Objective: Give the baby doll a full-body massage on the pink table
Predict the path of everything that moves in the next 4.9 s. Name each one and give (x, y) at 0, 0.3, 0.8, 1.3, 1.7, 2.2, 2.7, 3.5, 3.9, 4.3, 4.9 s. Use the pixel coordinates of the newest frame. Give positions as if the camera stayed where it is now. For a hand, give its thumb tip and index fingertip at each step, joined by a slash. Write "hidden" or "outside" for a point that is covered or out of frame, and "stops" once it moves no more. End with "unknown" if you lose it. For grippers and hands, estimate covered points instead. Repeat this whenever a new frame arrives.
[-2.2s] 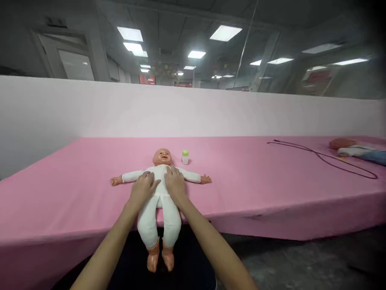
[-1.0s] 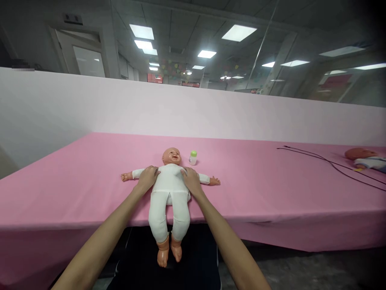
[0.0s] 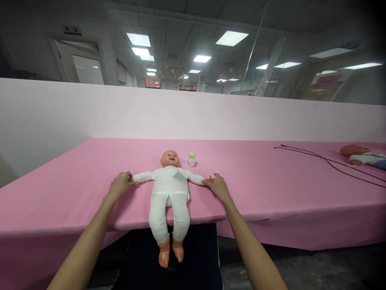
left hand: (136, 182)/(131, 182) (146, 173)/(142, 169) (153, 170)/(154, 167) (152, 175)/(153, 174) (155, 160)/(153, 167) (148, 168)/(151, 165) (148, 159)/(151, 164) (148, 160)/(151, 165) (149, 167)/(152, 166) (149, 161)/(152, 164) (149, 179)/(152, 174)
right hand: (204, 180)/(211, 178) (202, 175)/(205, 177) (190, 176)/(190, 169) (192, 188)/(189, 184) (187, 168)/(191, 171) (189, 170)/(187, 170) (189, 161)/(186, 163) (191, 163)/(186, 165) (192, 170)/(187, 170) (192, 164)/(188, 166) (193, 183)/(187, 178)

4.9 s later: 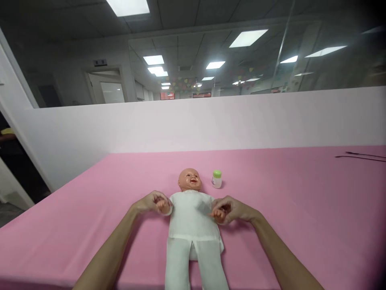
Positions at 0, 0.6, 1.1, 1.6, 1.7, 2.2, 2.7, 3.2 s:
baby doll in white outfit: (193, 233) (189, 232) (188, 234) (190, 234) (189, 235) (193, 232) (191, 237) (191, 240)
left hand: (163, 211)/(167, 203) (153, 182)/(149, 180) (149, 189)/(150, 189) (169, 196)/(168, 203) (168, 195)/(170, 200) (173, 196)/(177, 194) (173, 195)/(175, 194) (171, 193)/(172, 190)
right hand: (225, 222)/(214, 211) (230, 183)/(230, 182) (236, 195)/(235, 196) (217, 193)/(218, 199) (212, 196)/(215, 204) (210, 196)/(209, 200) (209, 196)/(206, 200) (208, 197)/(205, 200)

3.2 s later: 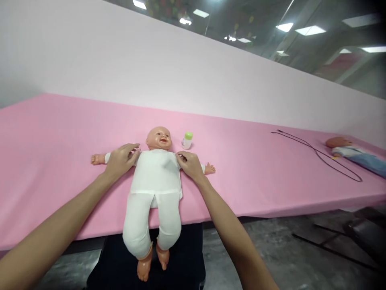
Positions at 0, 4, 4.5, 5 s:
left hand: (138, 150)/(140, 147) (155, 129)/(156, 136) (157, 132)/(155, 132) (161, 145)/(156, 130)
right hand: (178, 155)/(174, 158) (170, 135)/(168, 135) (169, 137)/(168, 134) (163, 146)/(167, 132)

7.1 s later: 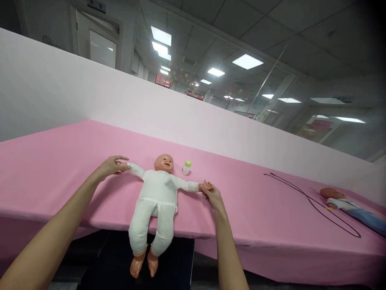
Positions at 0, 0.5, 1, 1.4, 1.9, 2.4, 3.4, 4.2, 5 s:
left hand: (132, 167)/(130, 161) (157, 187)/(158, 185) (130, 163)/(126, 165) (156, 183)/(156, 182) (131, 163)/(126, 166) (158, 183)/(156, 182) (150, 175)/(149, 173) (156, 181)/(153, 181) (157, 183)/(158, 182)
right hand: (200, 185)/(202, 186) (171, 196)/(168, 192) unknown

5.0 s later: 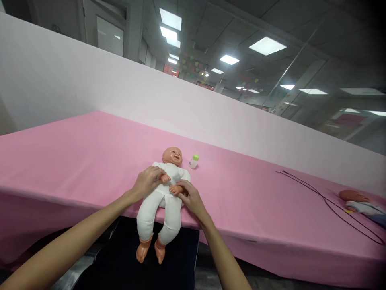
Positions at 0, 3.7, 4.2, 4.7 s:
left hand: (166, 176)/(166, 175) (156, 224)/(184, 221) (155, 227)/(179, 216) (151, 219)/(173, 214)

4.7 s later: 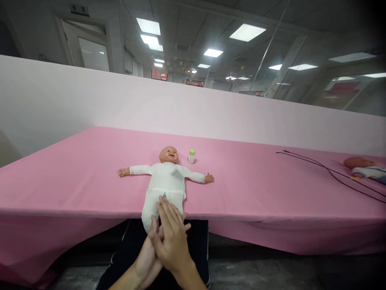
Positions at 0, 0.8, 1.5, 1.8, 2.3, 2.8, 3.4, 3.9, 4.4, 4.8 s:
left hand: (153, 215)/(174, 208) (167, 171)/(167, 167) (164, 179)/(161, 171) (168, 175)/(165, 167) (157, 174)/(153, 167) (156, 175)/(153, 167) (132, 169)/(127, 171) (146, 182)/(147, 184) (157, 150)/(152, 155) (148, 170)/(151, 169)
right hand: (150, 227)/(157, 200) (173, 172)/(174, 166) (173, 179)/(177, 171) (172, 175)/(175, 167) (181, 175)/(186, 170) (183, 177)/(186, 172) (204, 176)/(209, 181) (193, 190)/(190, 186) (183, 157)/(185, 161) (191, 173)/(189, 172)

